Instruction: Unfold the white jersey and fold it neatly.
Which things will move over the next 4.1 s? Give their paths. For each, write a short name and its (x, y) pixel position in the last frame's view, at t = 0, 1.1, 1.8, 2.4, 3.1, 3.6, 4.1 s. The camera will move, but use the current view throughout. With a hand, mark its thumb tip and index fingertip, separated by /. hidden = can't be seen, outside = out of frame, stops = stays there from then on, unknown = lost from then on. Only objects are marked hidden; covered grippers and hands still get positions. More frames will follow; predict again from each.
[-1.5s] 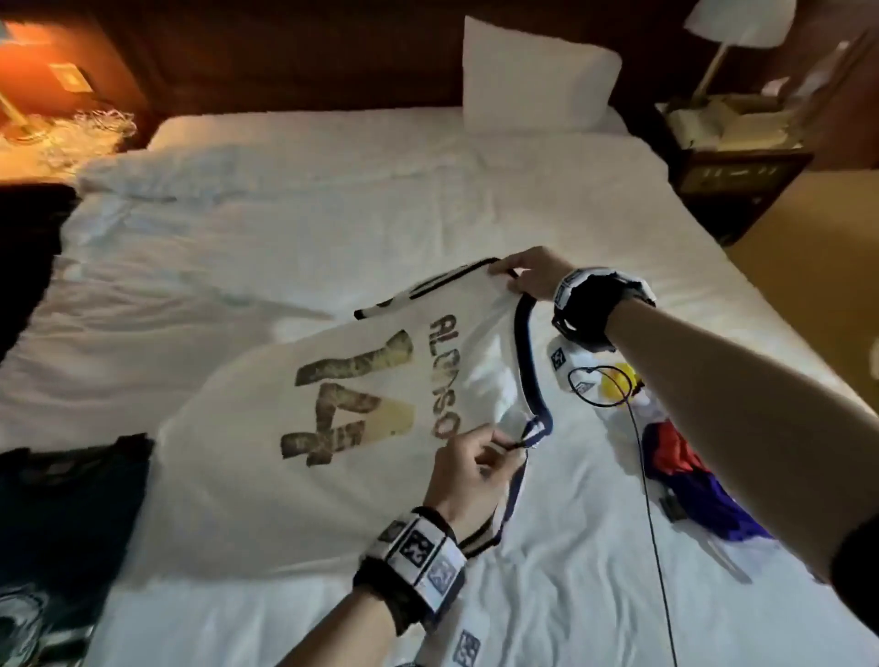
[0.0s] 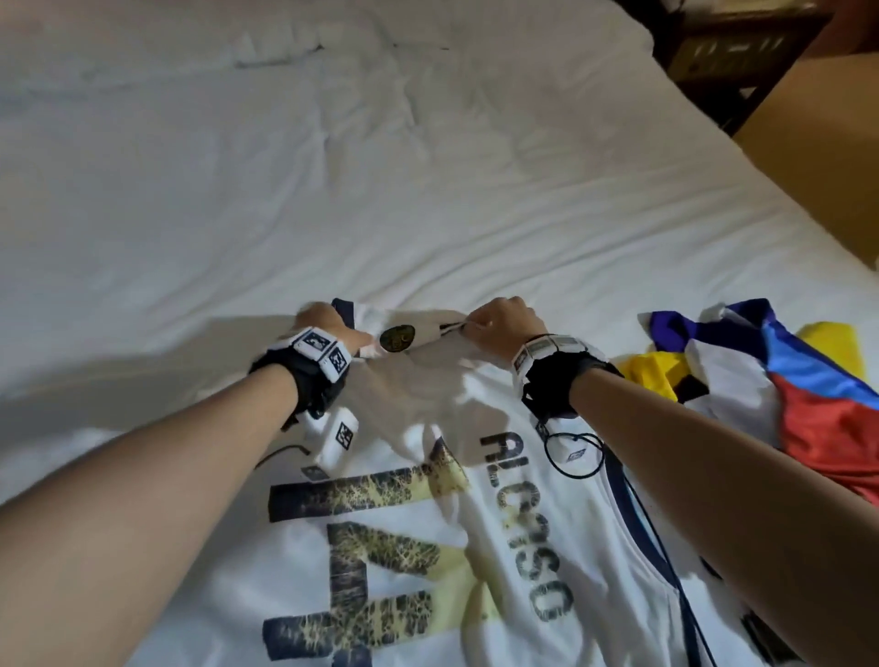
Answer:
white football jersey: (398, 529) (255, 534) (282, 561) (275, 612) (301, 602) (260, 624) outside
left hand: (376, 337)/(347, 336) (4, 420)/outside outside outside outside outside outside
right hand: (471, 329)/(471, 336) (188, 378)/(201, 372) outside outside outside outside outside

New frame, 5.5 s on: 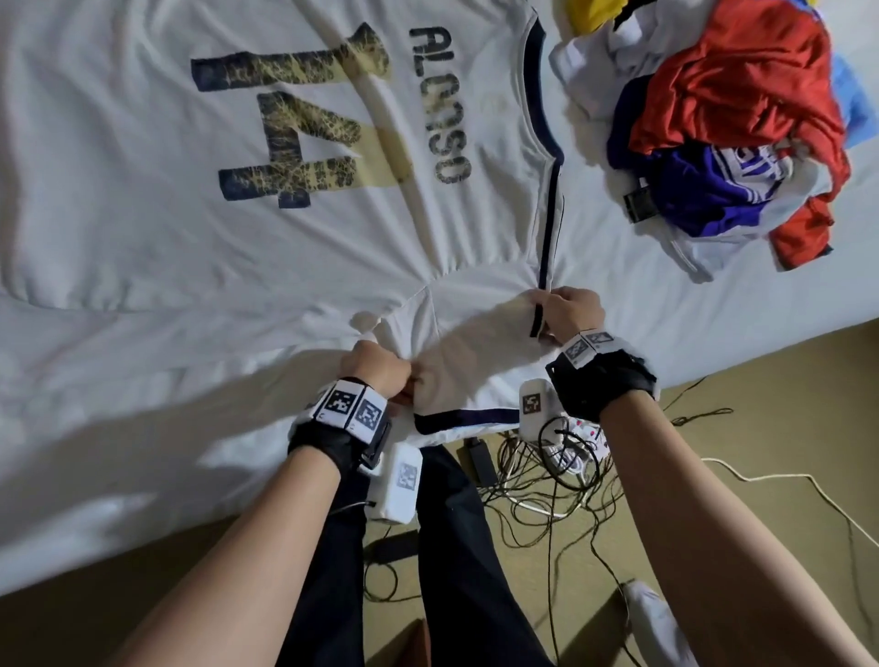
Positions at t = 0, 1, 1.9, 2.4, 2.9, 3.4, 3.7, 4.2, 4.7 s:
white football jersey: (288, 179) (296, 133) (359, 90) (359, 86) (277, 65) (253, 111) (245, 115) (273, 157) (263, 167)
left hand: (418, 370)/(402, 372) (368, 126)/(324, 94) outside outside outside (98, 57)/(69, 24) (133, 108)/(81, 68) (105, 279)/(39, 258) (363, 361)/(340, 291)
right hand: (531, 289)/(535, 299) (515, 83)/(561, 43) outside outside (239, 18)/outside (246, 34)/outside (232, 91)/(233, 33) (330, 230)/(345, 179) (429, 436)/(424, 330)

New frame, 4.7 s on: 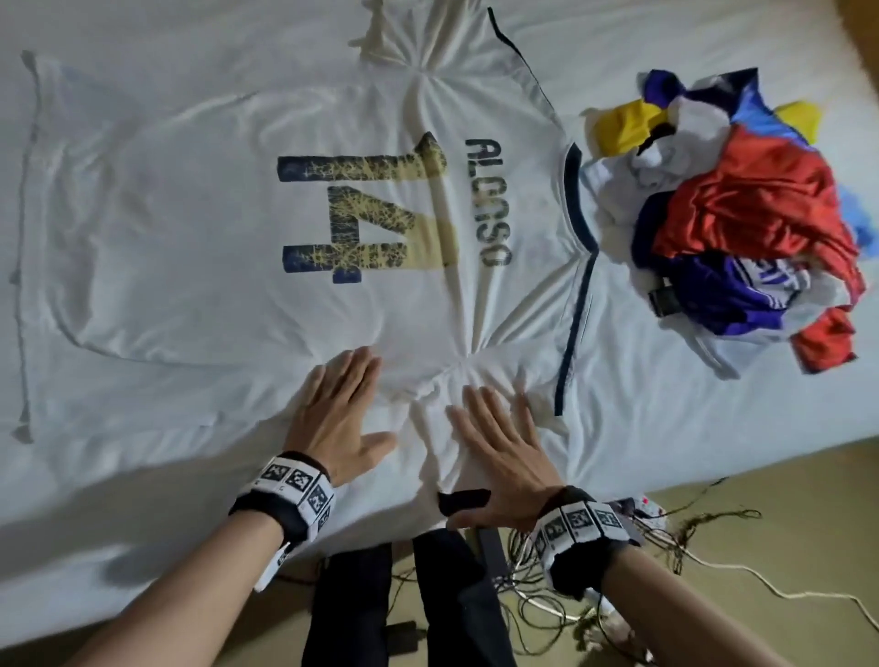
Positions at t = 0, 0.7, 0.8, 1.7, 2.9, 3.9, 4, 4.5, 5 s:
white football jersey: (323, 248) (331, 210) (332, 206) (326, 199) (320, 194) (307, 196) (320, 202) (317, 200) (315, 195)
left hand: (390, 433)/(375, 361) (305, 338)/(319, 325) (310, 307)/(319, 296) (322, 266)/(321, 253) (39, 247)/(46, 266) (28, 295)/(21, 309) (34, 302)/(27, 304) (188, 293)/(189, 277) (335, 292)/(340, 266)
right hand: (450, 519)/(452, 406) (527, 301)/(524, 302) (515, 247)/(514, 256) (521, 258)/(547, 227) (304, 233)/(314, 238) (280, 315)/(256, 242) (318, 287)/(316, 241) (371, 256)/(366, 231) (498, 165)/(490, 164)

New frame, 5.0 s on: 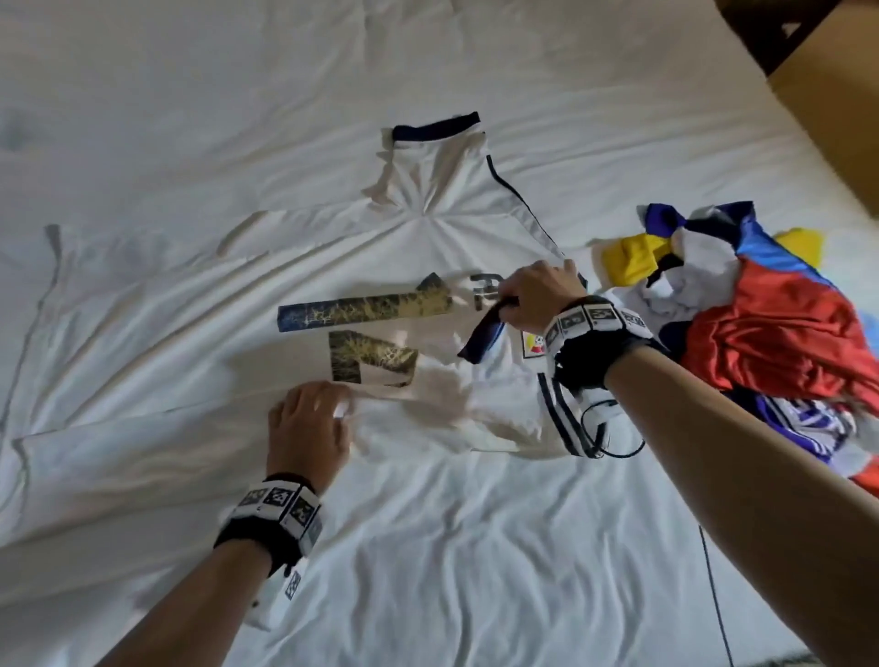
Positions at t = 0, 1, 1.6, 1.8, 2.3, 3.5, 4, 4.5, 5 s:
white football jersey: (323, 337) (384, 322) (384, 306) (378, 304) (372, 298) (357, 331) (340, 332) (350, 339) (333, 323)
left hand: (338, 433)/(345, 405) (438, 416)/(413, 415) (428, 286)/(414, 314) (444, 301)/(424, 303) (427, 283)/(414, 291) (412, 423)/(395, 385) (242, 403)/(241, 387) (300, 446)/(296, 398) (183, 335)/(160, 299)
right hand: (509, 305)/(501, 301) (589, 410)/(592, 411) (554, 367)/(558, 368) (547, 356)/(559, 364) (479, 277)/(493, 250) (494, 380)/(515, 340) (370, 394)/(364, 365) (310, 444)/(311, 394) (329, 355)/(326, 318)

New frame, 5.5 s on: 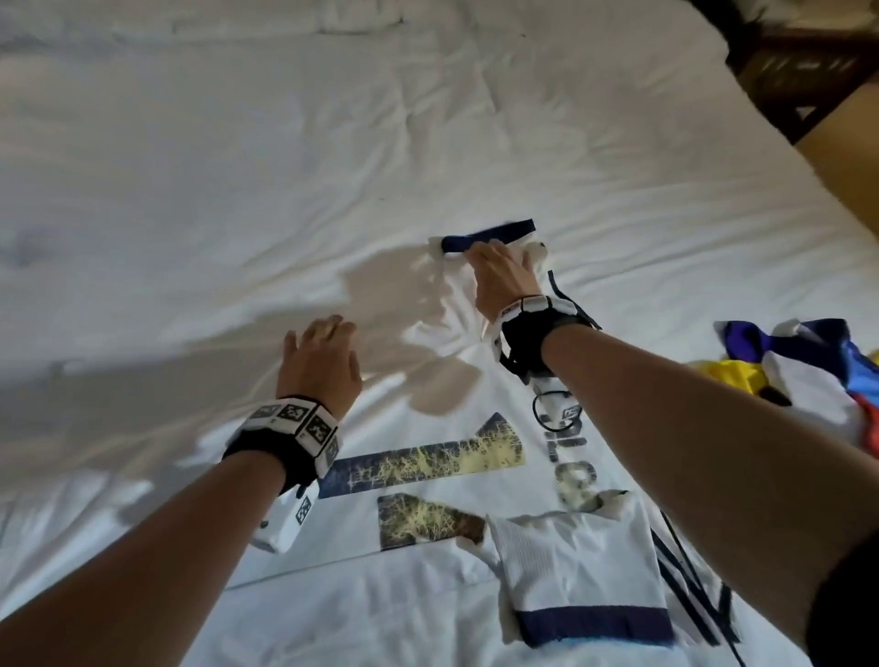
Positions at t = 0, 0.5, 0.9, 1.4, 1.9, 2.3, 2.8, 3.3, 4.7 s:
white football jersey: (412, 481) (414, 474) (423, 499) (422, 524) (412, 524) (438, 528) (420, 511) (409, 505) (346, 553)
left hand: (348, 350)/(352, 323) (358, 340)/(356, 339) (349, 411)/(358, 399) (366, 484)/(381, 468) (519, 581)/(530, 552) (524, 431)/(514, 448) (505, 448)/(486, 460) (479, 444)/(477, 458) (35, 601)/(44, 567)
right hand: (492, 285)/(467, 260) (497, 276)/(498, 267) (609, 391)/(588, 372) (585, 527)/(585, 512) (615, 583)/(603, 559) (612, 410)/(609, 413) (616, 396)/(630, 399) (614, 401)/(630, 392) (304, 528)/(276, 504)

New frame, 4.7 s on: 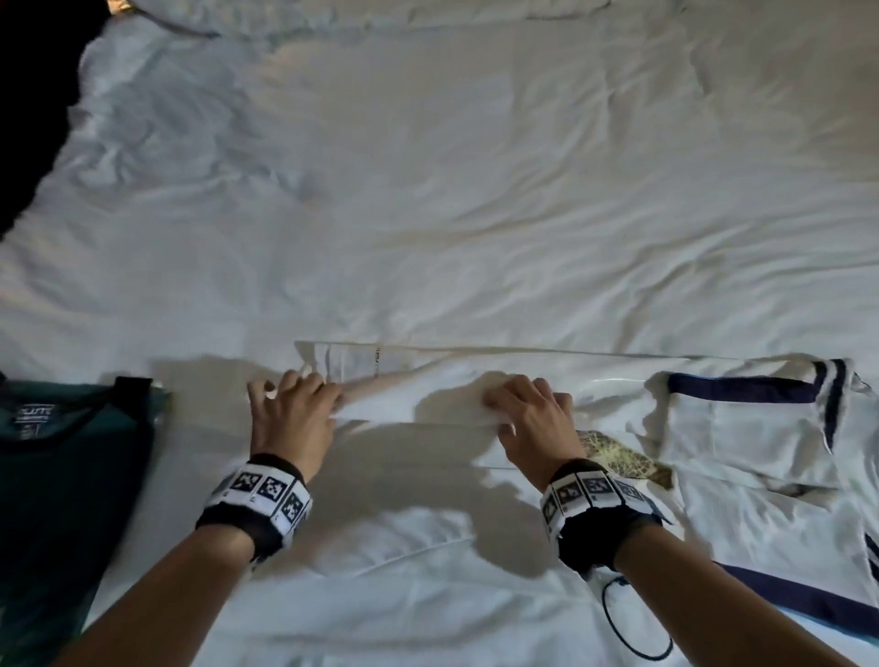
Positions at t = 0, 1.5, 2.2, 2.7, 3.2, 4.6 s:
white football jersey: (549, 461) (545, 471) (554, 468) (555, 471) (577, 480) (729, 492)
left hand: (318, 434)/(329, 411) (327, 408)/(295, 371) (518, 463)/(502, 415) (522, 464)/(502, 411) (488, 457)/(475, 405) (683, 356)/(667, 355)
right hand: (507, 435)/(488, 410) (485, 472)/(502, 401) (655, 458)/(635, 432) (665, 448)/(657, 438) (531, 544)/(519, 524) (723, 536)/(704, 556)

